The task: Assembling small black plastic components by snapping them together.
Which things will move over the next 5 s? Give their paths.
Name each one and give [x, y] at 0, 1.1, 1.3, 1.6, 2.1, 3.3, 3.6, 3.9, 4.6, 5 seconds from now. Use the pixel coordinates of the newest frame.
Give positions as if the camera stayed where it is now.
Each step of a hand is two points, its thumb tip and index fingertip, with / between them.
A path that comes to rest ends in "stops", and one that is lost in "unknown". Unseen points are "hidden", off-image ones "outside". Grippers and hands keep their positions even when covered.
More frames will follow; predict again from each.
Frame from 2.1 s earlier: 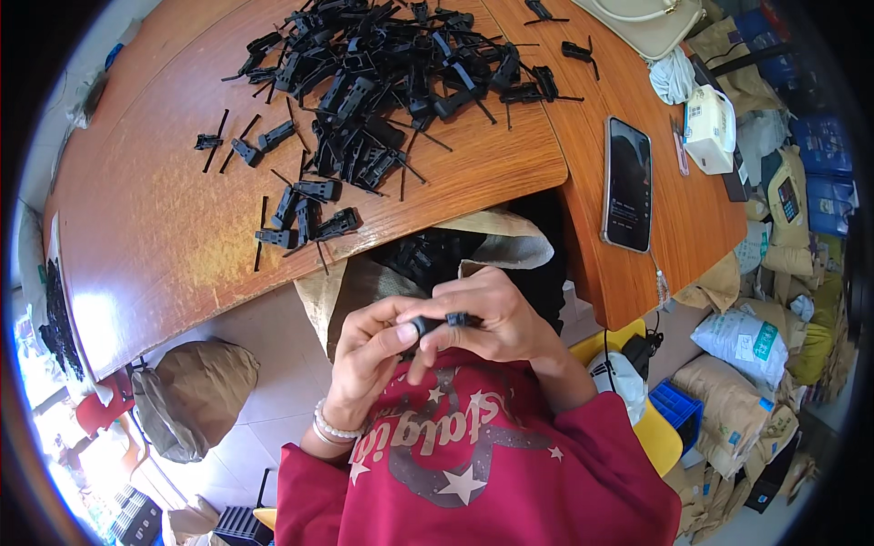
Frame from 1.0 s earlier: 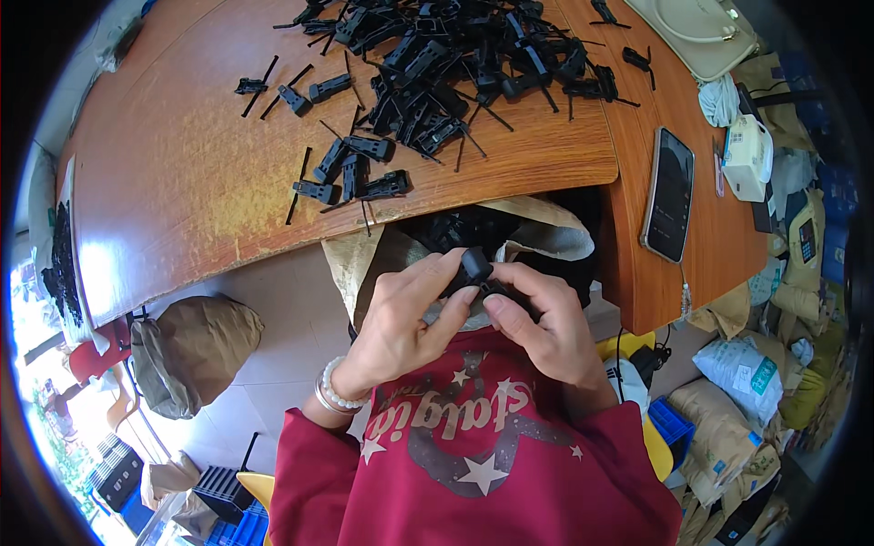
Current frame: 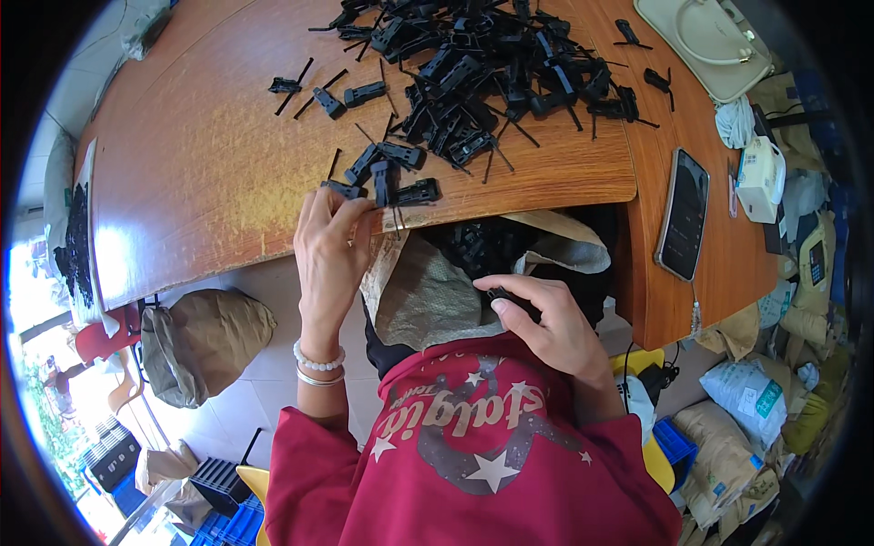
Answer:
black plastic block tool: [508, 299] [518, 326] [511, 325] [538, 290] [531, 299] [515, 306] [519, 288] [535, 292] [516, 326] [535, 279]
black plastic clip: [384, 182] [479, 325] [473, 320] [487, 283] [494, 286] hidden hidden hidden hidden hidden
black plastic clip: [345, 190] [345, 190] [345, 190] [345, 190] [345, 190] [345, 190] [345, 227] [494, 302] [499, 320] [503, 286]
left hand: [364, 218]/[362, 207] [460, 331]/[478, 314] [453, 319]/[477, 304] [468, 320]/[476, 266] [482, 305]/[477, 269] [320, 208]/[315, 178] [327, 241]/[321, 225] [451, 332]/[450, 292] [473, 319]/[491, 319] [486, 324]/[494, 264]
right hand: [497, 306]/[484, 285] [476, 344]/[464, 318] [476, 337]/[462, 300] [491, 296]/[491, 275] [483, 299]/[498, 297] [506, 311]/[485, 285] [481, 304]/[476, 264] [490, 315]/[483, 285] [486, 339]/[479, 308] [504, 280]/[508, 278]

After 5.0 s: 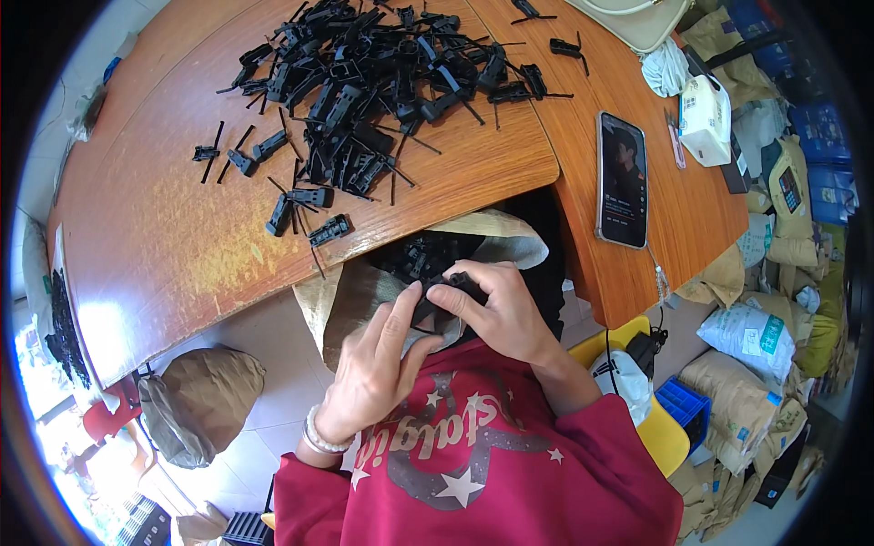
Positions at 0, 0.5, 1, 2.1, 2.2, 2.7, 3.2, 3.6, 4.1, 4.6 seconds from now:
black plastic block tool: [466, 287] [451, 321] [445, 311] [452, 313] [455, 314] [451, 332] [450, 317] [451, 322] [455, 298] [453, 289]
black plastic clip: [330, 231] [330, 231] [330, 231] [417, 324] [417, 326] [416, 339] [421, 304] [418, 304] [413, 309] [424, 306]
left hand: [428, 340]/[417, 282] [425, 325]/[418, 282] [415, 320]/[412, 282] [416, 332]/[422, 320] [414, 331]/[423, 318] [399, 335]/[432, 332] [424, 330]/[417, 276] [410, 327]/[405, 283] [415, 338]/[411, 269] [431, 328]/[408, 287]
right hand: [432, 295]/[441, 290] [442, 334]/[428, 319] [437, 326]/[431, 328] [421, 347]/[410, 313] [420, 345]/[409, 315] [422, 354]/[413, 324] [441, 333]/[446, 321] [429, 332]/[440, 326] [416, 311]/[441, 297] [415, 301]/[444, 302]

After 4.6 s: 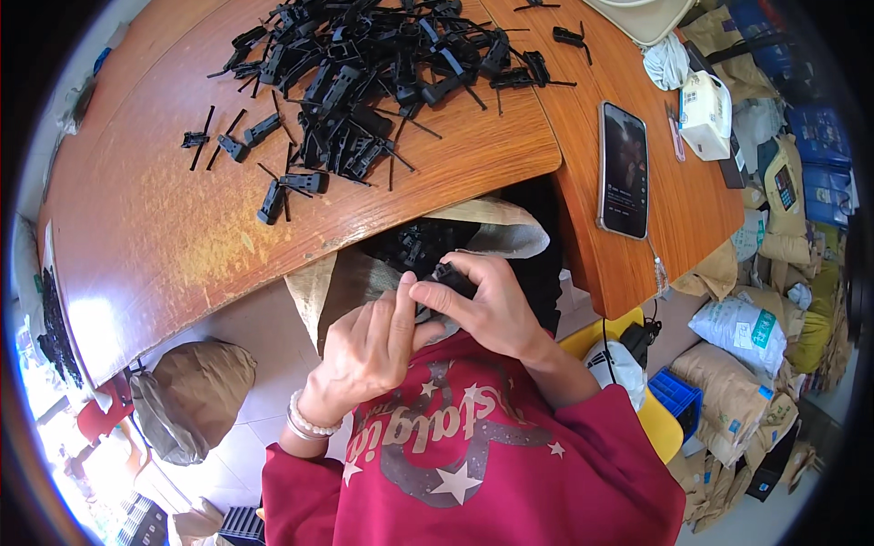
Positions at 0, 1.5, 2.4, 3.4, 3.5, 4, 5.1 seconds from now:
black plastic block tool: [455, 280] [459, 310] [434, 315] [449, 330] [451, 331] [442, 359] [464, 319]
black plastic clip: [425, 298] [432, 279] [417, 297] hidden hidden hidden hidden
black plastic clip: [273, 202] [273, 202] [273, 202] [404, 356] [405, 357] [408, 359] [418, 315]
left hand: [430, 319]/[408, 277] [428, 313]/[421, 268] [402, 299]/[403, 271] [372, 415]/[415, 346] [376, 415]/[414, 348] [401, 367]/[418, 347] [419, 331]/[415, 291]
right hand: [415, 292]/[445, 293] [447, 320]/[435, 310] [433, 329]/[429, 337] [417, 368]/[407, 344] [418, 369]/[406, 344] [422, 377]/[396, 345] [432, 327]/[431, 308]

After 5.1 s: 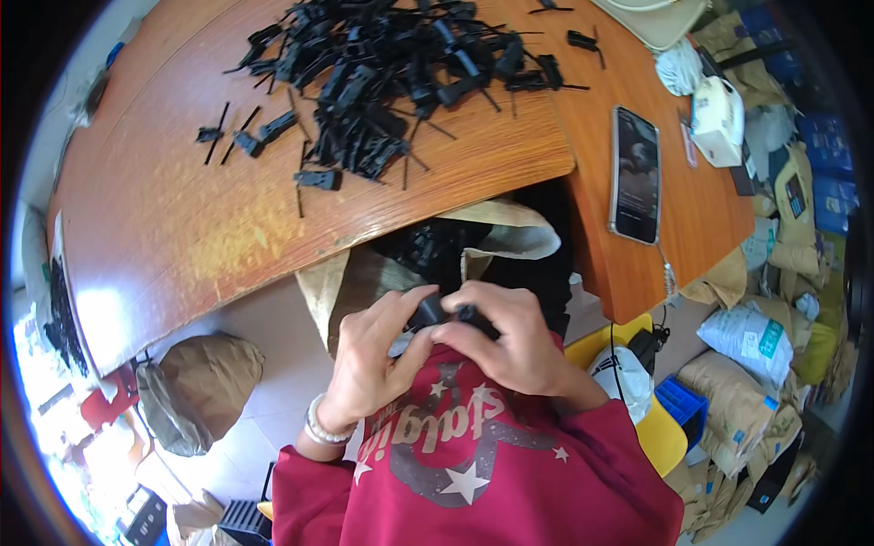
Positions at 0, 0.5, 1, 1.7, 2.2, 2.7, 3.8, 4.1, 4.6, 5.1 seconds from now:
black plastic block tool: [474, 318] [456, 319] [552, 270] [446, 261] [439, 329] [447, 327] [464, 297] [460, 309] [450, 317] [436, 304]
black plastic clip: [318, 179] [318, 179] [318, 179] [387, 260] [409, 344] [407, 332] [422, 289] [425, 288] [428, 297] [412, 289]
left hand: [429, 329]/[427, 289] [431, 333]/[428, 291] [324, 206]/[316, 174] [368, 280]/[359, 260] [403, 374]/[416, 321] [405, 341]/[416, 314] [427, 316]/[424, 271] [423, 311]/[430, 268] [426, 319]/[422, 276] [416, 308]/[403, 271]
right hand: [442, 325]/[442, 307] [449, 338]/[435, 317] [550, 268]/[540, 251] [404, 276]/[407, 235] [427, 360]/[410, 331] [424, 347]/[403, 313] [454, 316]/[440, 292] [451, 327]/[438, 305] [442, 338]/[432, 309] [433, 316]/[412, 311]

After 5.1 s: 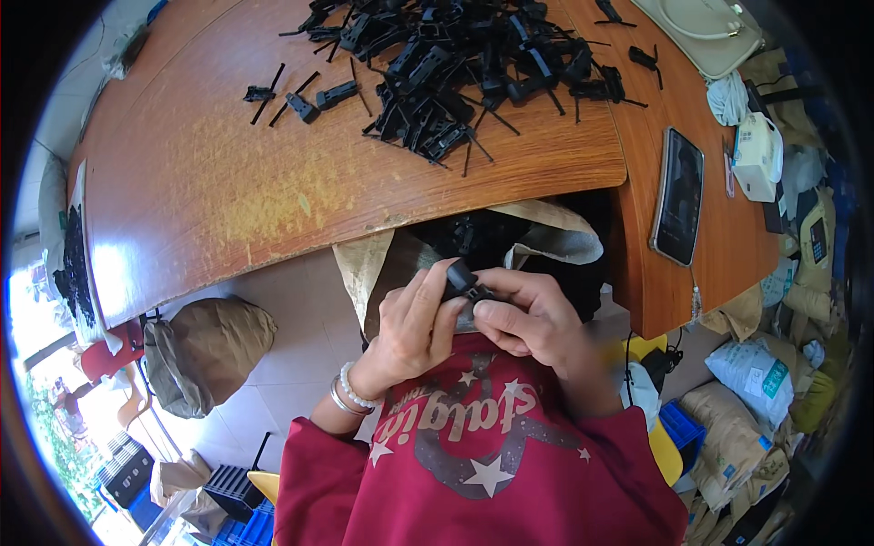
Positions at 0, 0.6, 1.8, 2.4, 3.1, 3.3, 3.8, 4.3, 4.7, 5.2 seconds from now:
black plastic block tool: [483, 295] [526, 252] [492, 321] [517, 276] [495, 309] [495, 308] [495, 303] [505, 289] [548, 282] [525, 289]
black plastic clip: hidden [385, 138] [458, 314] [478, 297] [469, 290] [471, 290] hidden hidden hidden hidden
black plastic clip: hidden hidden hidden hidden hidden hidden hidden [429, 208] [495, 268] [504, 275]
left hand: [461, 296]/[455, 258] [390, 158]/[375, 143] [445, 308]/[467, 300] [460, 329]/[473, 269] [465, 315]/[471, 269] [468, 320]/[473, 271] [429, 155]/[423, 147] [430, 237]/[417, 226] [500, 302]/[496, 244] [494, 298]/[510, 246]
right hand: [481, 307]/[457, 299] [498, 252]/[510, 255] [464, 334]/[451, 291] [485, 276]/[486, 279] [485, 325]/[477, 302] [485, 324]/[476, 307] [491, 306]/[478, 291] [471, 291]/[478, 268] [501, 284]/[515, 288] [514, 300]/[515, 296]

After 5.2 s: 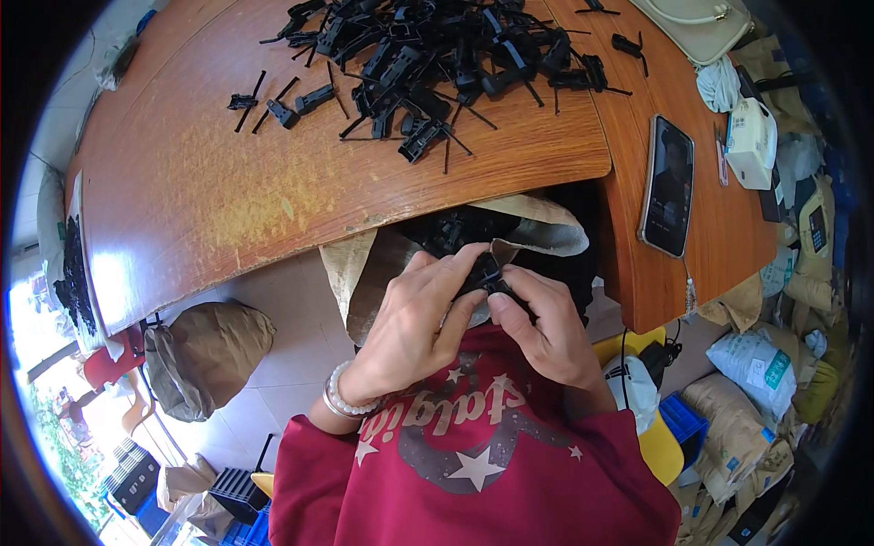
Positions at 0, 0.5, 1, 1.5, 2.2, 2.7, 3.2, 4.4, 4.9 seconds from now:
black plastic block tool: [503, 285] [528, 278] [524, 277] [506, 304] [473, 309] [472, 251] [490, 248] [505, 288] [475, 303]
black plastic clip: [481, 272] [470, 256] [490, 278] [478, 278] hidden hidden hidden hidden hidden
black plastic clip: [421, 139] [421, 139] [421, 139] [421, 139] [415, 134] [418, 194] [444, 267] [448, 276] [441, 275]
left hand: [472, 296]/[485, 243] [456, 280]/[460, 215] [479, 305]/[484, 259] [476, 303]/[479, 263] [429, 165]/[420, 147] [407, 215]/[402, 206] [426, 283]/[441, 259] [444, 296]/[444, 255] [438, 294]/[452, 261]
right hand: [491, 297]/[493, 293] [486, 289]/[495, 267] [490, 279]/[500, 278] [491, 319]/[487, 297] [463, 316]/[454, 291] [458, 209]/[429, 227] [451, 271]/[444, 259] [458, 292]/[466, 277] [467, 315]/[446, 294]

